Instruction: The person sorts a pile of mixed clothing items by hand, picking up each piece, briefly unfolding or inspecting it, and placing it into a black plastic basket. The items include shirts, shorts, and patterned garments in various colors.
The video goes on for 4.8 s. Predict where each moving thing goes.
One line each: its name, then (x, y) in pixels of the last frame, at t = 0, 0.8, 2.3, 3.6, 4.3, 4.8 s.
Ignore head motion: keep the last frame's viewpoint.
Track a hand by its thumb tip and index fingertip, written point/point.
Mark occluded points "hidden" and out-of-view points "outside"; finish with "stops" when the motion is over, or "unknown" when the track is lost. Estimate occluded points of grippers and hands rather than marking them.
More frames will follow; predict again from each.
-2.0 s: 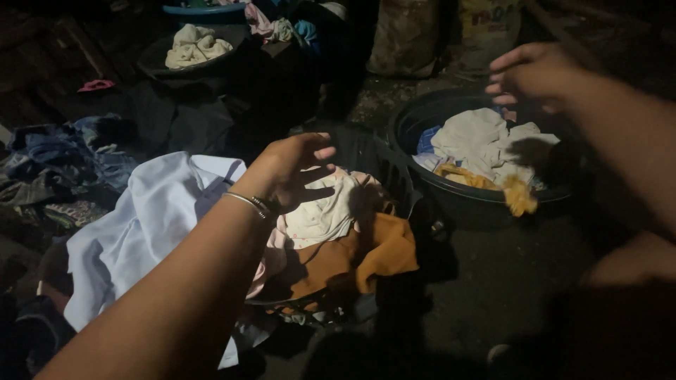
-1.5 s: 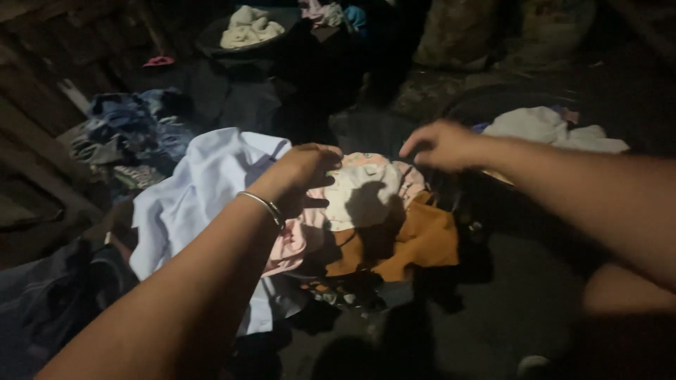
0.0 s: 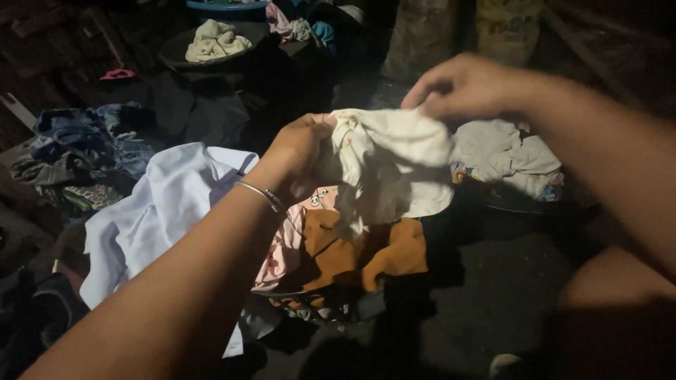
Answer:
cream white underwear: (391, 167) (351, 185) (343, 178) (369, 183) (501, 80) (480, 165)
left hand: (331, 120)/(341, 122) (338, 114)/(328, 82) (293, 143)/(308, 114) (365, 114)/(356, 112) (374, 113)/(371, 115) (341, 135)/(340, 136)
right hand: (421, 116)/(410, 108) (361, 165)/(361, 109) (399, 121)/(375, 119) (358, 128)/(349, 74) (538, 36)/(548, 21) (520, 72)/(529, 47)

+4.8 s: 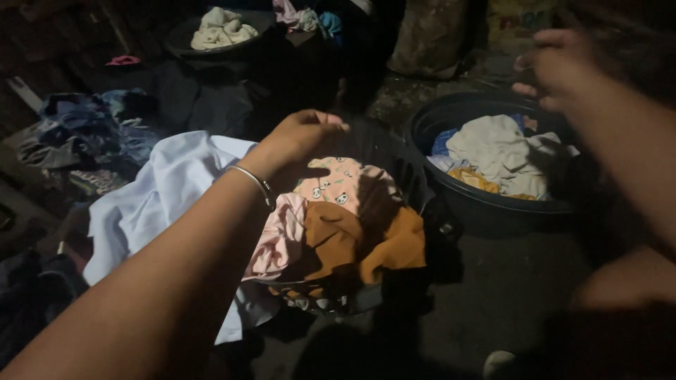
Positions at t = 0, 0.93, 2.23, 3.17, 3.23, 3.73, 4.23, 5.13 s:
peach panda-print garment: (343, 185) (322, 191) (332, 145) (370, 191) (365, 192) (396, 148) (460, 129) (444, 162)
left hand: (340, 128)/(339, 129) (292, 230)/(289, 207) (332, 191)/(327, 188) (327, 124)/(335, 132) (331, 117)/(340, 126) (329, 122)/(335, 119) (340, 141)/(346, 138) (325, 173)/(326, 170)
right hand: (529, 64)/(540, 38) (380, 211)/(363, 193) (445, 16)/(416, 0) (394, 155)/(386, 110) (385, 176)/(372, 117) (427, 117)/(423, 93) (506, 69)/(504, 47) (448, 160)/(436, 150)

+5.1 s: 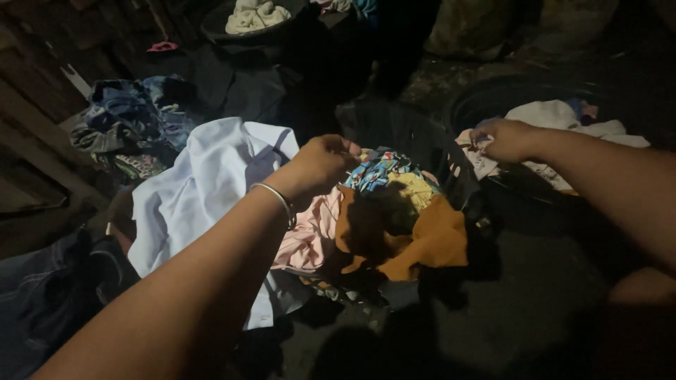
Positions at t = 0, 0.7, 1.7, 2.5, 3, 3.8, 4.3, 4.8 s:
peach panda-print garment: (481, 153) (490, 165) stops
rust orange garment: (404, 237) (384, 254) (410, 191) (567, 85) (551, 189) stops
left hand: (358, 160)/(359, 158) (346, 224)/(352, 217) (369, 176)/(362, 169) (398, 111)/(401, 104) (387, 128)/(390, 125) (318, 201)/(321, 186) (320, 222)/(320, 204) (318, 245)/(317, 227)
right hand: (483, 151)/(469, 140) (395, 249)/(377, 252) (467, 56)/(448, 51) (593, 59)/(587, 22) (557, 103)/(548, 75) (422, 167)/(404, 156) (403, 161)/(377, 155) (414, 171)/(379, 163)

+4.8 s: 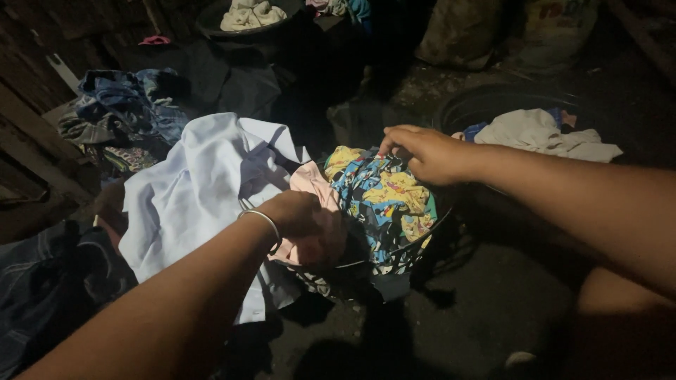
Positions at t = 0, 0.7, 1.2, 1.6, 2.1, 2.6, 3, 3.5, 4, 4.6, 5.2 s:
plain light pink garment: (312, 222) (310, 219) (281, 178) (307, 206) stops
blue cartoon-print garment: (375, 201) (375, 201) (370, 206) (373, 202) (347, 142) (357, 143) (415, 122) (531, 81) (537, 96) (520, 161) (520, 161)
yellow patterned garment: (405, 192) (405, 192) (405, 192) (405, 192) (405, 192) (405, 192) (405, 192) (405, 192) (405, 192) (405, 192) (387, 190)
left hand: (323, 233)/(321, 217) (305, 220)/(296, 214) (237, 124)/(232, 105) (318, 147)/(309, 126) (336, 149)/(340, 128) (295, 47)/(321, 56) (323, 106)/(324, 103) (344, 102)/(345, 106) (349, 121)/(357, 123) (338, 170)/(343, 167) (362, 180)/(358, 149)
right hand: (419, 163)/(385, 154) (407, 161)/(371, 151) (426, 213)/(400, 216) (391, 172)/(376, 169) (394, 115)/(374, 93) (425, 146)/(426, 136) (481, 66)/(472, 59) (600, 22)/outside (571, 65)/(578, 46) (413, 204)/(396, 192) (411, 137)/(404, 133)

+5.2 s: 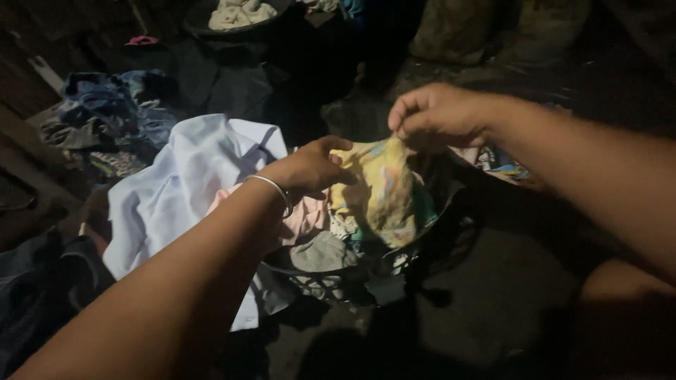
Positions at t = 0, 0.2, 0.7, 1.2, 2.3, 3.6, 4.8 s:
yellow patterned garment: (378, 190) (370, 214) (367, 202) (365, 199) (535, 72) (497, 162) (497, 162)
green printed garment: (423, 206) (423, 206) (423, 206) (423, 206) (423, 206) (375, 185) (479, 86)
left hand: (354, 181)/(349, 149) (366, 189)/(359, 155) (361, 202)/(355, 184) (360, 214)/(346, 151) (378, 121)/(379, 112) (360, 194)/(355, 121) (368, 112)/(369, 105)
right hand: (402, 135)/(396, 131) (405, 119)/(397, 114) (407, 206)/(384, 194) (379, 198)/(363, 189) (539, 75)/(556, 45) (401, 162)/(405, 146) (517, 56)/(525, 58)

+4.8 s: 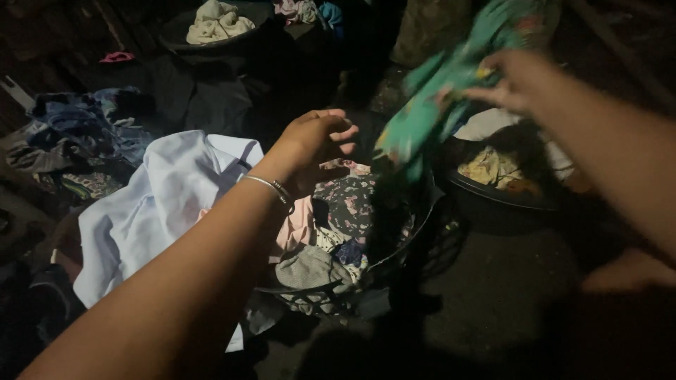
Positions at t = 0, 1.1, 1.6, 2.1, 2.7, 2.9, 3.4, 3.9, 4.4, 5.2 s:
green printed garment: (449, 95) (461, 136) stops
dark floral garment: (354, 206) (362, 213) (357, 212) (321, 193) (365, 170) (400, 125) (509, 101) (461, 173) stops
peach rainbow-print garment: (346, 167) (346, 167) (346, 167) (346, 167) (346, 167) (346, 167) (346, 167) (346, 167) (353, 190) (344, 191)
left hand: (342, 123)/(343, 116) (313, 205)/(314, 199) (318, 210)/(313, 198) (351, 189)/(339, 165) (332, 120)/(351, 134) (337, 124)/(345, 129) (343, 140)/(350, 142) (329, 172)/(331, 174) (322, 198)/(320, 201) (330, 187)/(318, 167)
right hand: (487, 63)/(494, 64) (386, 204)/(377, 185) (388, 201)/(380, 199) (359, 120)/(332, 124) (384, 149)/(379, 140) (421, 103)/(427, 83) (531, 91)/(555, 68) (441, 128)/(441, 111) (392, 191)/(386, 180) (373, 165)/(364, 165)

